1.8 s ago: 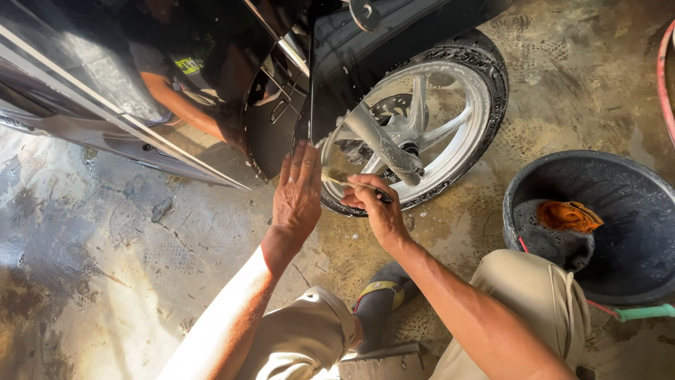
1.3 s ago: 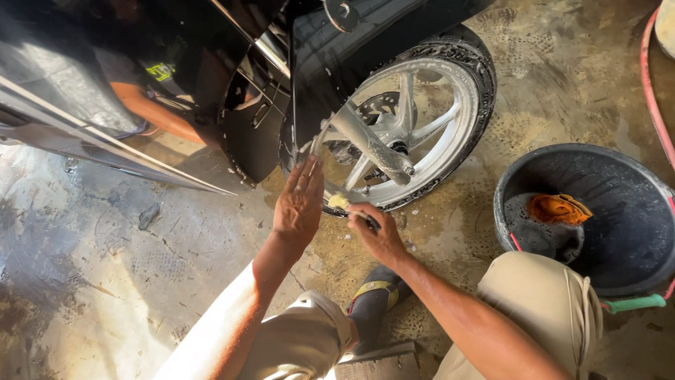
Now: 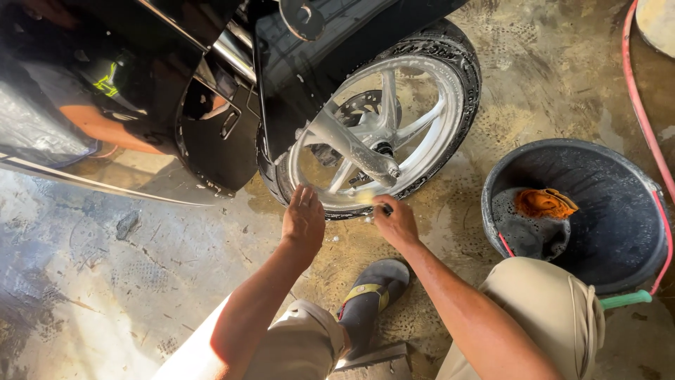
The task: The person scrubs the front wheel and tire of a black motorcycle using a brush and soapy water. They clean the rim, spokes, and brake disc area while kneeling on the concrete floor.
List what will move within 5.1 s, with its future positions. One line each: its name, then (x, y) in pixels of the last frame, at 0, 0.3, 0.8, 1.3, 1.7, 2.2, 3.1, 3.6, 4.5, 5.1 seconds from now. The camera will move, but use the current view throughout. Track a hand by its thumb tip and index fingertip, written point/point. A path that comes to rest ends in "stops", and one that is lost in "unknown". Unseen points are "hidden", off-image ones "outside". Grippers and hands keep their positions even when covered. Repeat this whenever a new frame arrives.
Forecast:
small paintbrush with black handle and pale bristles: (374, 203) (345, 209) (344, 199) (346, 182) (342, 172) (339, 172) (324, 178) (319, 173) (328, 172) (328, 172)
left hand: (313, 232)/(316, 200) (315, 234)/(318, 202) (317, 224)/(318, 199) (317, 225)/(318, 200) (319, 222)/(318, 199) (316, 217)/(317, 200) (315, 225)/(315, 205) stops
right hand: (378, 211)/(371, 204) (344, 216)/(339, 209) (338, 196)/(336, 189) (340, 186)/(345, 176) (337, 183)/(340, 168) (331, 178)/(333, 163) (322, 185)/(322, 172) (316, 178)/(317, 167) (323, 175)/(323, 160) (318, 175)/(318, 162)

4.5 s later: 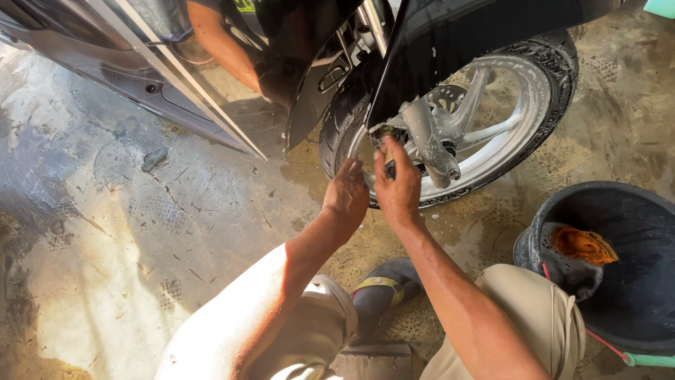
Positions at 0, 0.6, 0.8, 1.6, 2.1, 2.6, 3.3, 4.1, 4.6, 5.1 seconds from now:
small paintbrush with black handle and pale bristles: (386, 153) (389, 153) (389, 152) (379, 179) (379, 177) (377, 179) (395, 162) (383, 167) (391, 165) (400, 152)
right hand: (380, 155)/(385, 140) (380, 153)/(380, 141) (381, 158)/(385, 145) (376, 178)/(378, 168) (373, 178)/(374, 169) (373, 180)/(376, 173) (389, 167)/(393, 156) (380, 170)/(385, 163) (384, 167)/(387, 159) (391, 155)/(397, 143)

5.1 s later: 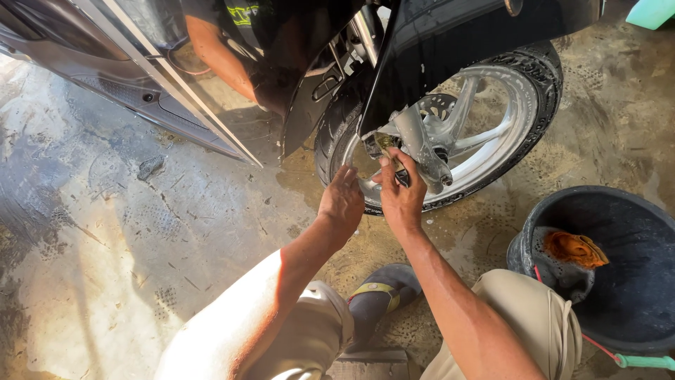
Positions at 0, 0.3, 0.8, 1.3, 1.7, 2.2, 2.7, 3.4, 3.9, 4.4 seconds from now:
small paintbrush with black handle and pale bristles: (392, 158) (393, 159) (389, 167) (390, 171) (388, 164) (383, 186) (374, 201) (383, 174) (386, 176) (375, 175)
left hand: (352, 207)/(355, 188) (352, 204)/(356, 188) (349, 210)/(353, 191) (348, 206)/(353, 186) (346, 161)/(356, 147) (334, 169)/(354, 137) (338, 174)/(351, 142) (336, 178)/(347, 148) stops
right hand: (384, 162)/(389, 150) (386, 159)/(393, 146) (383, 172)/(387, 160) (383, 178)/(385, 166) (393, 166)/(386, 157) (390, 183)/(382, 176) (371, 205)/(367, 201) (376, 204)/(375, 180) (380, 198)/(378, 175) (371, 184)/(369, 174)

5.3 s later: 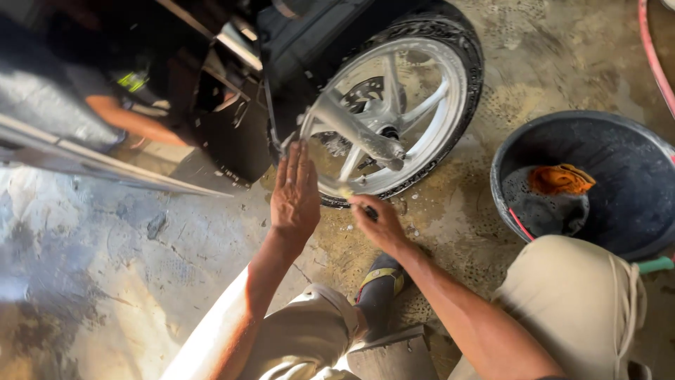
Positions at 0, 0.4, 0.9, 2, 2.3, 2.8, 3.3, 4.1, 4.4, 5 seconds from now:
small paintbrush with black handle and pale bristles: (356, 202) (387, 196) (412, 184) (428, 193) (397, 200) (408, 192) (418, 190) (420, 188) (397, 197) (426, 170)
left hand: (301, 194)/(308, 161) (316, 210)/(323, 185) (335, 222)/(335, 200) (339, 222)/(338, 201) (344, 223)/(344, 201) (350, 223)/(349, 202) (352, 223)/(357, 197) (377, 193)/(393, 157) (370, 190)/(384, 153) (367, 195)/(387, 155)
right hand: (353, 212)/(347, 202) (386, 199)/(382, 195) (409, 196)/(405, 186) (420, 199)/(417, 191) (395, 206)/(392, 197) (410, 191)/(405, 188) (417, 191)/(412, 188) (418, 186)/(414, 182) (397, 196)/(393, 192) (421, 168)/(419, 166)

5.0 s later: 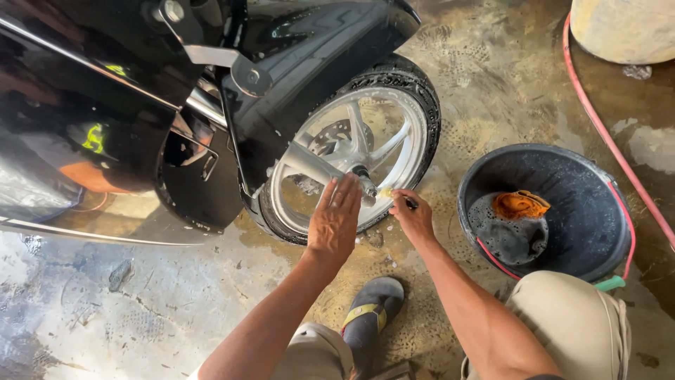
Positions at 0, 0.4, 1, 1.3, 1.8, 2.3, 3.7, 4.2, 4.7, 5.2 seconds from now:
small paintbrush with black handle and pale bristles: (398, 197) (392, 185) (405, 178) (397, 187) (416, 149) (421, 156) (423, 166) (391, 150) (347, 157) (432, 123)
left hand: (342, 228)/(359, 188) (340, 228)/(360, 190) (346, 225)/(361, 187) (348, 221)/(359, 187) (353, 217)/(359, 188) (355, 216)/(361, 186) (353, 216)/(361, 185) (340, 203)/(350, 164) (323, 192)/(312, 152) (323, 198)/(317, 154)
right hand: (393, 197)/(391, 194) (390, 179)/(385, 181) (408, 169)/(400, 170) (401, 180)/(395, 181) (417, 161)/(407, 150) (426, 174)/(418, 161) (429, 182)/(416, 174) (382, 151)/(373, 142) (342, 161)/(329, 150) (424, 128)/(421, 115)

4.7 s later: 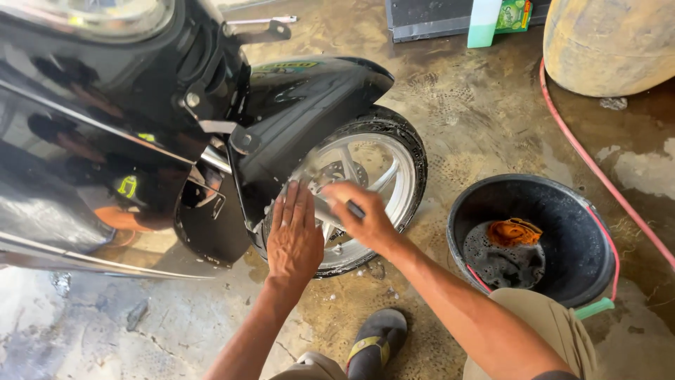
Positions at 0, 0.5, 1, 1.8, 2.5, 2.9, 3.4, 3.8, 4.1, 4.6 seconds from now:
small paintbrush with black handle and pale bristles: (336, 196) (412, 163) (386, 156) (395, 152) (428, 166) (342, 189) (416, 165) (389, 145) (416, 162) (387, 149)
right hand: (332, 200)/(320, 191) (405, 168)/(402, 157) (381, 165)/(376, 156) (388, 160)/(385, 150) (424, 172)/(429, 162) (334, 194)/(324, 182) (409, 169)/(411, 158) (391, 157)/(388, 149) (408, 166)/(408, 158) (386, 160)/(384, 149)

